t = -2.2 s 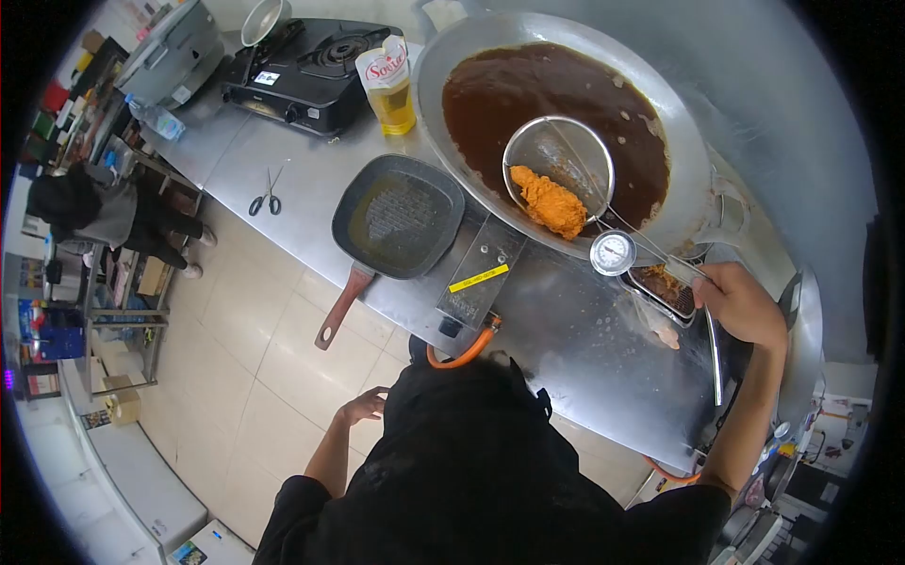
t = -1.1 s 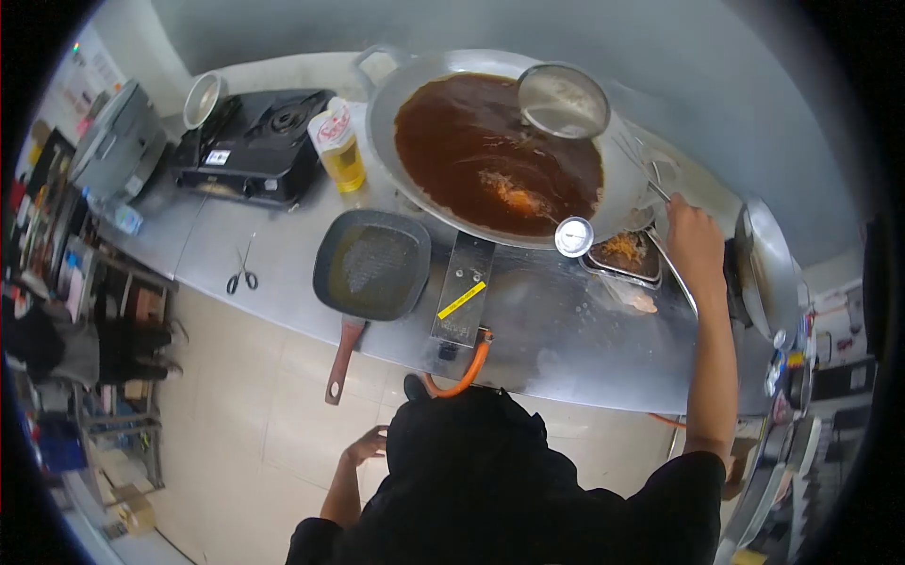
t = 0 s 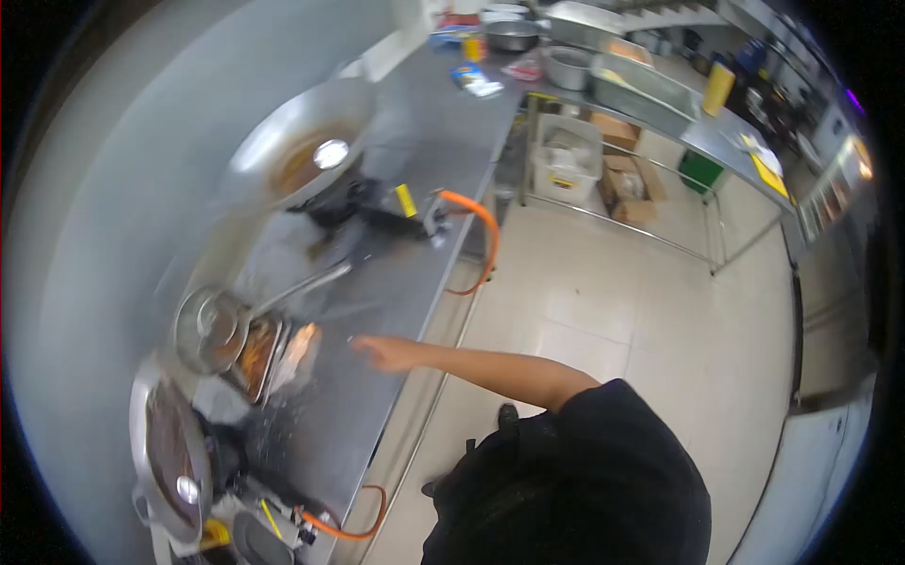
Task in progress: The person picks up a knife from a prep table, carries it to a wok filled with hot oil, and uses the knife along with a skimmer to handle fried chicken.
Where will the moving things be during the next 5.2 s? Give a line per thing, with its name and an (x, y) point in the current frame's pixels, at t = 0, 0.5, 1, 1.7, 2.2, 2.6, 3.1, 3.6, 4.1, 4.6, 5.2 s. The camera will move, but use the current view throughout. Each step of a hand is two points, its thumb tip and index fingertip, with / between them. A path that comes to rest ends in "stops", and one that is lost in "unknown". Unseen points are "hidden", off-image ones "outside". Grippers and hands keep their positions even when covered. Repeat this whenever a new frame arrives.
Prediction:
large white-handled knife: hidden (752, 151) (752, 151) (752, 151) (752, 151) (752, 151) (756, 146) (763, 119) (749, 94) (606, 82) (397, 209)
left hand: (412, 506)/(411, 507) (467, 403)/(465, 406) (536, 253)/(530, 257) (646, 221)/(638, 223) (678, 206)/(673, 210) (716, 174)/(712, 178) (741, 244)/(738, 248) (736, 256)/(732, 261) (716, 330)/(711, 336) (689, 346)/(684, 355) (685, 395)/(678, 396)
right hand: (369, 366)/(353, 349) (644, 330)/(644, 322) (659, 398)/(658, 400) (758, 286)/(757, 285) (776, 187)/(774, 185) (780, 150)/(777, 150) (776, 145)/(772, 138) (787, 134)/(784, 132) (765, 122)/(763, 125) (660, 117)/(663, 123) (504, 244)/(517, 241)

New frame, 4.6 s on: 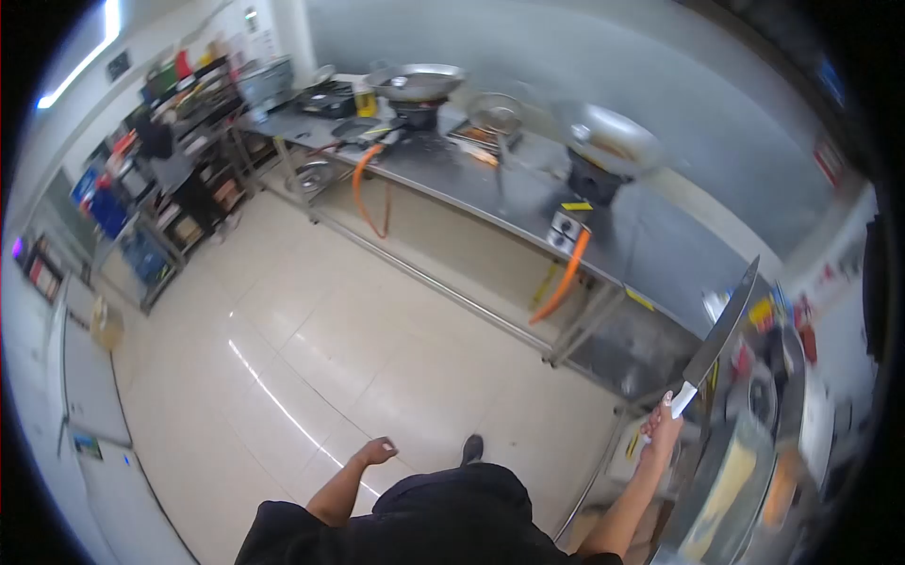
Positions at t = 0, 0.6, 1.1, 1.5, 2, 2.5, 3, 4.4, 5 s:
small wire mesh skimmer: (498, 110) (498, 110) (498, 110) (498, 110) (498, 110) (497, 103) (445, 30) (420, 75) (414, 77)
large white-handled knife: (710, 350) (546, 166) (498, 202) (507, 168) (513, 168) (509, 159) (498, 133) (484, 68) (448, 83)
left hand: (399, 452)/(393, 447) (353, 405)/(357, 401) (402, 164)/(403, 169) (456, 124)/(454, 131) (466, 125)/(460, 121) (483, 106)/(484, 107) (416, 36)/(413, 40) (386, 66)/(384, 68) (377, 66)/(375, 68)
right hand: (668, 395)/(663, 408) (507, 188)/(512, 199) (476, 201)/(477, 209) (484, 163)/(487, 171) (479, 162)/(480, 168) (474, 155)/(474, 158) (463, 126)/(466, 130) (447, 67)/(454, 68) (431, 64)/(432, 60)

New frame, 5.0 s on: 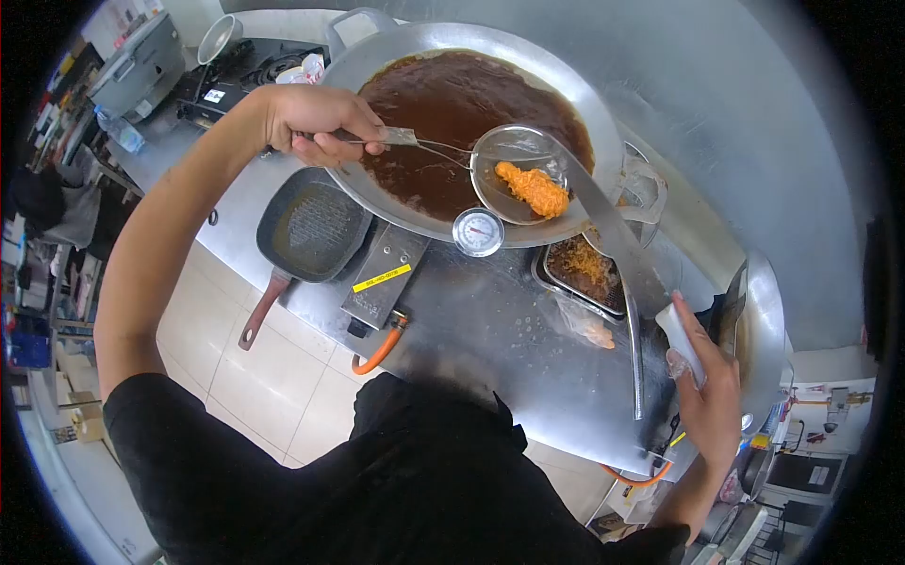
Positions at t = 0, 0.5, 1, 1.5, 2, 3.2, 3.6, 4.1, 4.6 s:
small wire mesh skimmer: (519, 174) (512, 184) (516, 182) (511, 191) (514, 193) (528, 169) (514, 173) (508, 174) (500, 187)
fried chicken piece: (534, 189) (522, 191) (524, 190) (519, 192) (515, 192) (526, 182) (515, 185) (500, 183) (487, 188)
large white-handled knife: (629, 258) (610, 260) (597, 255) (599, 250) (624, 241) (639, 257) (617, 240) (606, 185) (587, 179)
left hand: (379, 138)/(368, 152) (376, 145)/(357, 163) (369, 145)/(352, 156) (378, 148)/(355, 157) (381, 149)/(355, 157) (389, 121)/(357, 129) (385, 128)/(358, 135) (391, 131)/(360, 140) (386, 150)/(358, 160)
right hand: (682, 366)/(683, 301) (673, 368)/(663, 294) (668, 366)/(651, 293) (677, 348)/(652, 276) (723, 310)/(686, 243) (750, 355)/(710, 286) (734, 305)/(689, 247) (703, 183)/(657, 153) (688, 168)/(645, 147)

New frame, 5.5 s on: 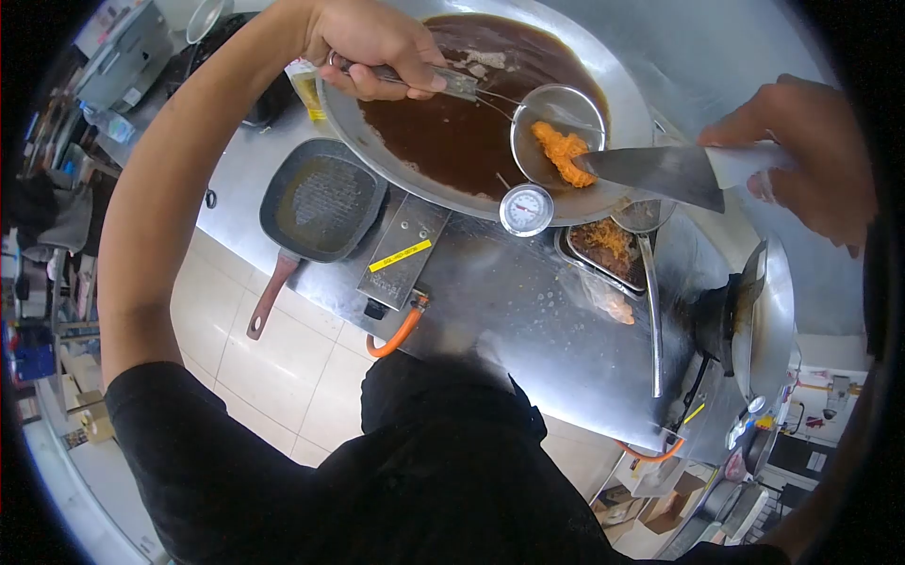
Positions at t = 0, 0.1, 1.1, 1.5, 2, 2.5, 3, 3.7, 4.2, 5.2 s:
small wire mesh skimmer: (557, 136) (555, 136) (537, 123) (549, 135) (554, 142) (557, 134) (561, 128) (573, 123) (573, 132) (572, 132)
fried chicken piece: (564, 153) (562, 153) (547, 142) (566, 161) (572, 170) (574, 165) (602, 159) (597, 158) (599, 165) (597, 171)
large white-handled knife: (684, 174) (675, 170) (652, 140) (702, 159) (700, 203) (671, 204) (661, 200) (702, 227) (720, 225) (705, 224)
left hand: (435, 86)/(403, 91) (440, 85)/(407, 90) (436, 93)/(411, 94) (434, 89)/(412, 91) (437, 97)/(408, 93) (438, 89)/(415, 90) (452, 89)/(433, 89) (463, 71)/(448, 69) (454, 71)/(441, 63) (447, 72)/(430, 63)
right hand: (771, 172)/(739, 141) (762, 167)/(726, 133) (740, 121)/(690, 113) (795, 153)/(758, 123) (783, 223)/(751, 181) (774, 239)/(731, 204) (726, 277)/(694, 225) (787, 313)/(753, 253) (797, 302)/(774, 246) (795, 299)/(762, 248)

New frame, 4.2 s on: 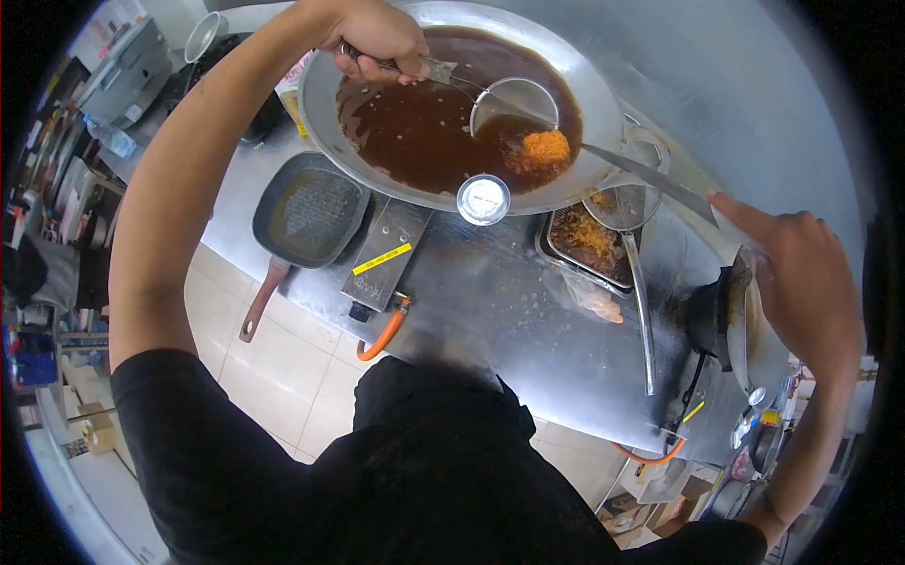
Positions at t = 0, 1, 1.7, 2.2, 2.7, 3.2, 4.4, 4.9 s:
small wire mesh skimmer: (515, 120) (514, 120) (512, 116) (515, 111) (513, 110) (512, 110) (512, 104) (509, 102)
fried chicken piece: (543, 148) (542, 154) (537, 143) (531, 134) (530, 133) (527, 135) (527, 124) (525, 125)
large white-handled knife: (672, 189) (654, 190) (627, 182) (615, 163) (625, 170) (621, 170) (599, 162) (603, 169)
right hand: (770, 259)/(733, 203) (766, 254)/(719, 205) (741, 247)/(686, 196) (735, 220)/(677, 173) (744, 235)/(692, 182) (740, 226)/(688, 177) (708, 235)/(650, 178) (708, 250)/(660, 191)

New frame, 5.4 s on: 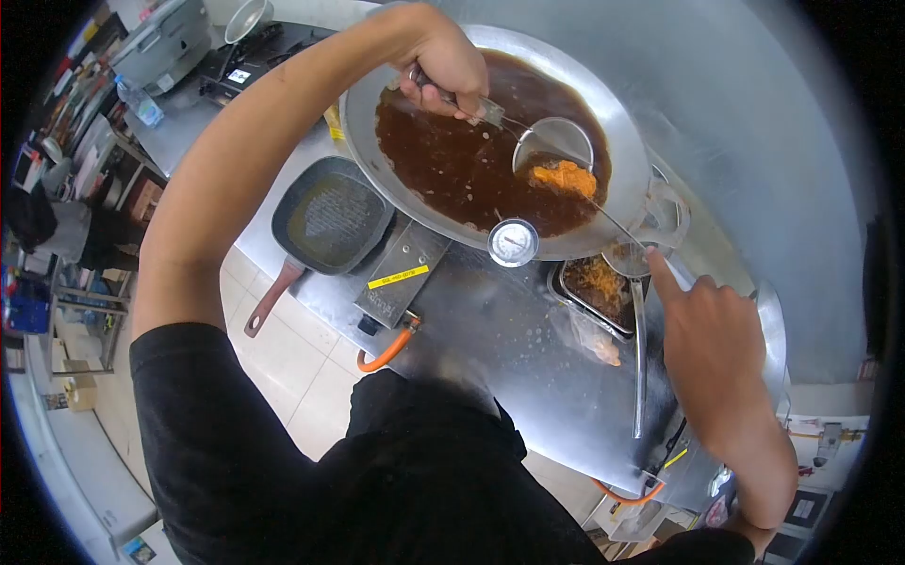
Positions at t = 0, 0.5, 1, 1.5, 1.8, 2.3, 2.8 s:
small wire mesh skimmer: (553, 157) (546, 156) (544, 160) (540, 160) (540, 161) (544, 161) (535, 141)
fried chicken piece: (566, 178) (568, 185) (564, 187) (564, 184) (565, 185) (559, 191) (547, 190)
large white-handled knife: (631, 237) (625, 238) (623, 243) (618, 236) (624, 243) (662, 267) (677, 342)
left hand: (462, 115)/(452, 115) (459, 113)/(446, 115) (452, 120)/(442, 128) (460, 129)/(438, 130) (452, 129)/(433, 128) (459, 121)/(438, 120) (449, 92)/(424, 98)
right hand: (694, 314)/(665, 254) (691, 321)/(666, 266) (683, 327)/(663, 267) (683, 309)/(658, 256) (687, 330)/(666, 269) (746, 351)/(724, 292) (738, 461)/(744, 399)

